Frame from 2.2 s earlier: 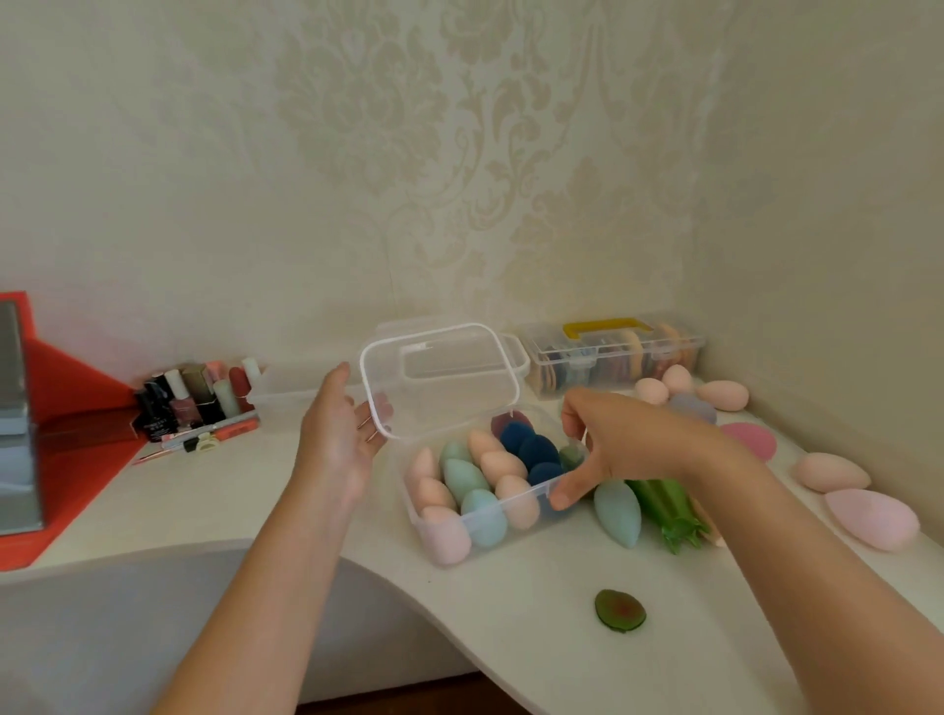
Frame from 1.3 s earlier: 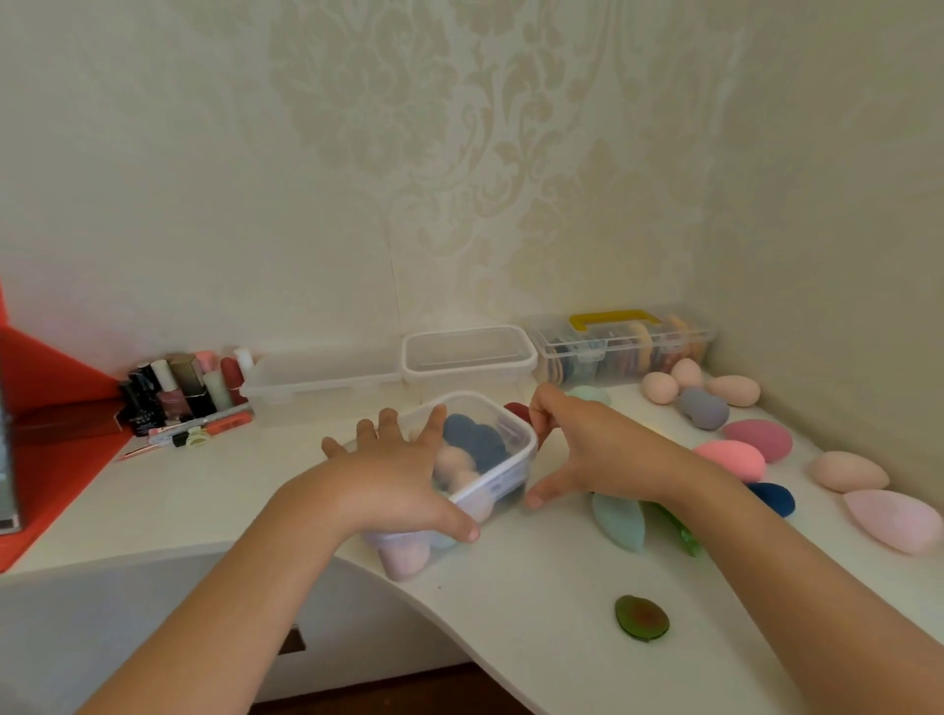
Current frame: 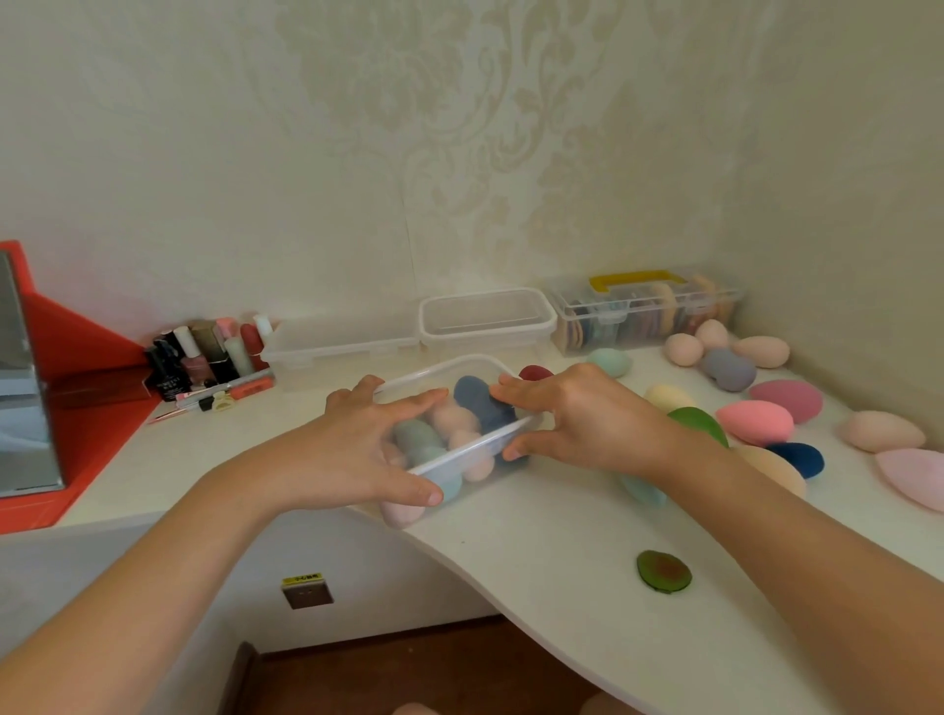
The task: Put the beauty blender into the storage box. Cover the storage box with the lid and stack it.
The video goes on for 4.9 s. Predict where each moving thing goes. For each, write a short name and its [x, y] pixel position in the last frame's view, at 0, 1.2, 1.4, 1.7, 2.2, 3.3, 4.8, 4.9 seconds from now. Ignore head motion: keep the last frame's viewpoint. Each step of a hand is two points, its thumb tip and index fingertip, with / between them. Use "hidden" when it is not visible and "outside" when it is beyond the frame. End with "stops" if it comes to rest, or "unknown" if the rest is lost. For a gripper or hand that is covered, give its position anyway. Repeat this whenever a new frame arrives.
clear lidded box with peach, mint and blue sponges: [450, 439] [401, 425] [399, 423] [390, 423] [402, 405] [499, 324] stops
clear storage box with white-rimmed lid: [487, 326] [487, 326] [487, 326] [487, 326] [474, 305] [591, 239] [484, 422] [497, 429]
left hand: [444, 493]/[456, 380] [373, 459]/[406, 370] [397, 464]/[404, 374] [395, 465]/[394, 380] [396, 464]/[408, 378] [478, 346]/[481, 299] [480, 453]/[471, 434] [476, 408]/[477, 394]
right hand: [504, 450]/[486, 383] [539, 395]/[509, 370] [529, 388]/[530, 384] [544, 344]/[563, 316] [509, 322]/[507, 293] [631, 284]/[663, 252] [534, 455]/[520, 419] [535, 435]/[555, 371]

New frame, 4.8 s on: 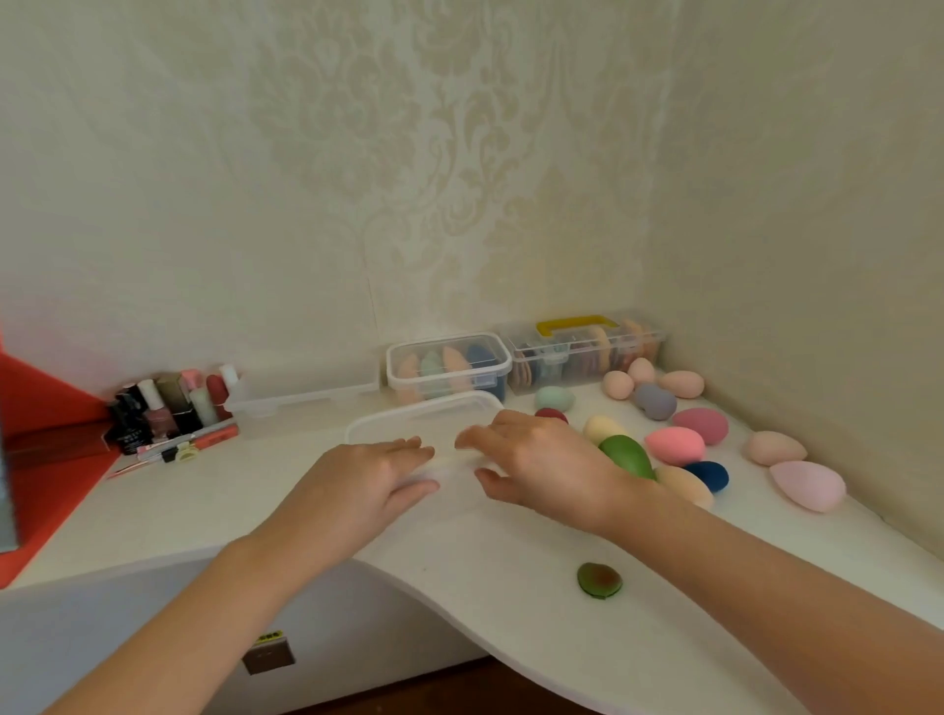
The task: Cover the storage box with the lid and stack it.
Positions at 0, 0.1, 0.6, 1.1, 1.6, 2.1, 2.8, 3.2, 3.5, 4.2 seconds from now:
clear storage box with white-rimmed lid: [440, 457] [450, 461] [438, 473] [470, 466] [478, 459] [478, 463] [464, 469] [471, 442] [485, 448] [494, 457]
peach beauty blender: [618, 385] [618, 385] [618, 385] [618, 385] [617, 387] [460, 402] [412, 470] [415, 464] stops
peach beauty blender: [642, 372] [642, 372] [642, 372] [642, 372] [642, 372] [642, 372] [642, 372] [607, 372] [575, 372] [475, 373]
left hand: [436, 485]/[429, 469] [430, 443]/[433, 432] [331, 355]/[303, 366] [376, 410]/[374, 376] [388, 423]/[386, 387] [403, 430]/[395, 392] [417, 468]/[426, 416] [410, 482]/[426, 428] [424, 467]/[443, 433] [420, 471]/[423, 445]
right hand: [486, 485]/[472, 452] [485, 466]/[500, 409] [509, 456]/[509, 447] [607, 348]/[600, 351] [615, 378]/[614, 337] [460, 416]/[446, 394] [448, 468]/[408, 470] [513, 331]/[509, 340] [632, 391]/[631, 372] [472, 387]/[477, 346]

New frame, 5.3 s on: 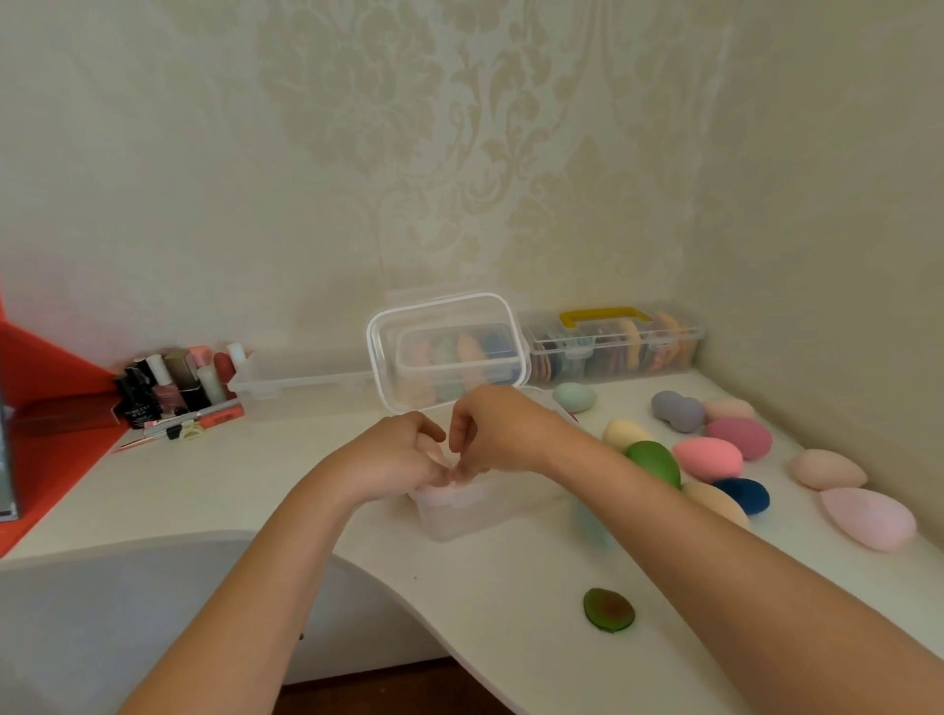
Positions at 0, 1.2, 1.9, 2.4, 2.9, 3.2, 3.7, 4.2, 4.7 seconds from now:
peach teardrop beauty blender: [729, 410] [598, 341] [442, 492] [433, 508] [435, 512] stops
nude beauty blender: [826, 470] [826, 470] [826, 470] [826, 470] [826, 470] [826, 470] [736, 423] [633, 370] [461, 451]
left hand: [450, 476]/[446, 437] [453, 472]/[450, 437] [424, 449]/[450, 448] [424, 468]/[454, 450] [452, 453]/[456, 442] [448, 466]/[450, 438] [434, 466]/[447, 440] [440, 465]/[450, 442] [436, 457]/[452, 439]
right hand: [450, 472]/[453, 453] [592, 337]/[601, 322] [454, 487]/[437, 476] [449, 498]/[442, 492] [427, 480]/[449, 482] [505, 398]/[517, 418] [833, 462]/[819, 453] [598, 375]/[626, 369] [474, 456]/[471, 443]

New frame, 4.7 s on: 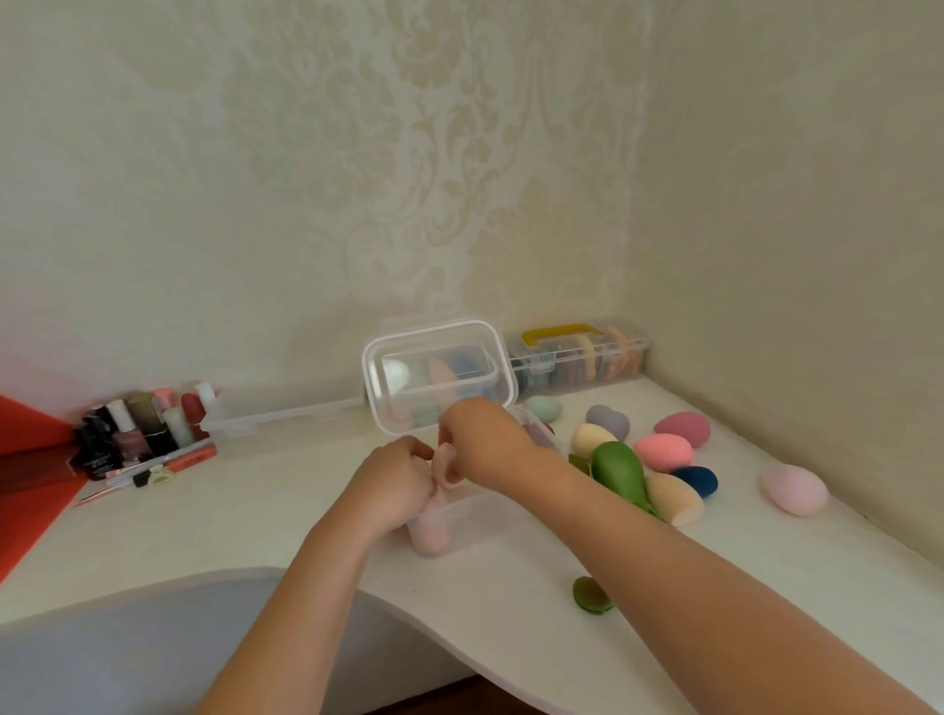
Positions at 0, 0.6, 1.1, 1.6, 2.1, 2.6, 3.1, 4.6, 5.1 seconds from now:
light pink beauty blender: [795, 489] [795, 489] [795, 489] [652, 400] [466, 481] [459, 477] [465, 478] [452, 458] [452, 454]
apricot flat-cut beauty blender: [674, 498] [674, 498] [674, 498] [674, 498] [674, 498] [674, 498] [674, 498] [475, 468] [464, 496]
left hand: [420, 475]/[434, 457] [416, 475]/[448, 473] [420, 477]/[447, 470] [420, 474]/[448, 471] [434, 470]/[448, 470] [432, 458]/[404, 429] [465, 468]/[466, 453] [457, 474]/[457, 431] [447, 450]/[459, 451]
right hand: [457, 470]/[452, 458] [458, 435]/[439, 439] [750, 462]/[749, 447] [640, 428]/[628, 393] [471, 497]/[451, 466] [459, 487]/[466, 466] [522, 442]/[520, 433] [492, 479]/[466, 458] [471, 504]/[470, 479]

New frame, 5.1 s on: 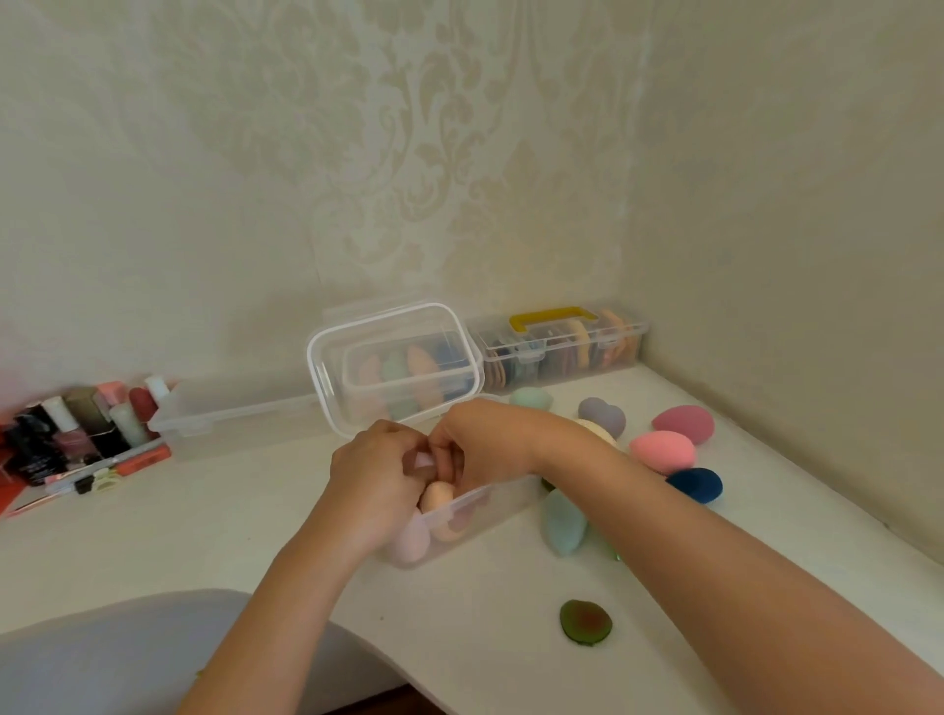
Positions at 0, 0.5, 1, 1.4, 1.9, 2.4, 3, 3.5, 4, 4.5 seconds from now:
light pink beauty blender: [423, 464] [438, 472] [438, 472] [437, 471] [437, 476] [440, 474] [448, 479] stops
pale yellow beauty blender: [594, 432] [594, 432] [587, 438] [538, 371] [464, 448] [451, 438] [454, 449] [455, 450] [456, 449] [444, 432]
bright coral pink beauty blender: [662, 451] [662, 451] [662, 451] [662, 451] [662, 451] [662, 451] [662, 451] [668, 456] [512, 389] [470, 464]
left hand: [422, 453]/[437, 453] [439, 463]/[450, 442] [436, 468]/[456, 428] [437, 463]/[456, 444] [441, 460]/[457, 444] [447, 464]/[469, 437] [449, 453]/[477, 424] [446, 455]/[475, 427] [445, 453]/[474, 423] [447, 455]/[473, 418]
right hand: [449, 515]/[447, 488] [496, 414]/[485, 423] [581, 459]/[578, 423] [525, 367]/[527, 354] [468, 467]/[446, 421] [463, 452]/[452, 431] [623, 419]/[627, 391] [630, 460]/[651, 419] [499, 393]/[494, 371] [474, 470]/[466, 432]

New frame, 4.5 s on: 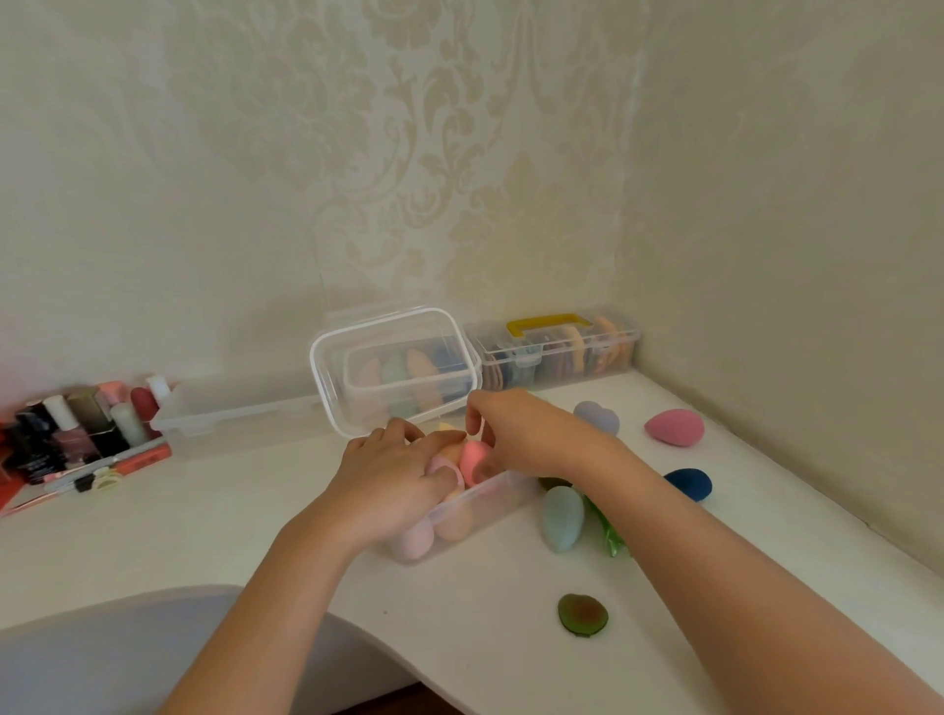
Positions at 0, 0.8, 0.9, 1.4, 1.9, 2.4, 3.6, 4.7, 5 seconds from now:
clear storage box with white-rimmed lid: [459, 486] [456, 480] [455, 478] [455, 478] [453, 482] [451, 485] [444, 480] [430, 506] [427, 508]
bright coral pink beauty blender: [474, 461] [473, 468] [473, 467] [472, 468] [467, 456] [459, 450] [462, 447] [449, 472] [447, 471]
grey gourd-shaped beauty blender: [596, 417] [596, 417] [596, 417] [585, 407] [490, 440] [474, 465] [479, 489] [470, 517] [470, 517]
dark rose beauty blender: [674, 427] [674, 427] [674, 427] [674, 427] [674, 427] [674, 427] [677, 433] [458, 440] [451, 429]
left hand: [449, 454]/[473, 419] [461, 457]/[489, 442] [456, 448]/[484, 435] [452, 450]/[484, 430] [471, 474]/[477, 463] [457, 459]/[463, 451] [476, 441]/[464, 439] [467, 458]/[465, 452] [472, 460]/[469, 458]
right hand: [474, 470]/[467, 433] [502, 404]/[484, 406] [545, 357]/[529, 361] [576, 406]/[592, 412] [484, 456]/[473, 423] [476, 473]/[473, 452] [656, 401]/[642, 386] [453, 432]/[445, 432] [444, 425]/[446, 417]

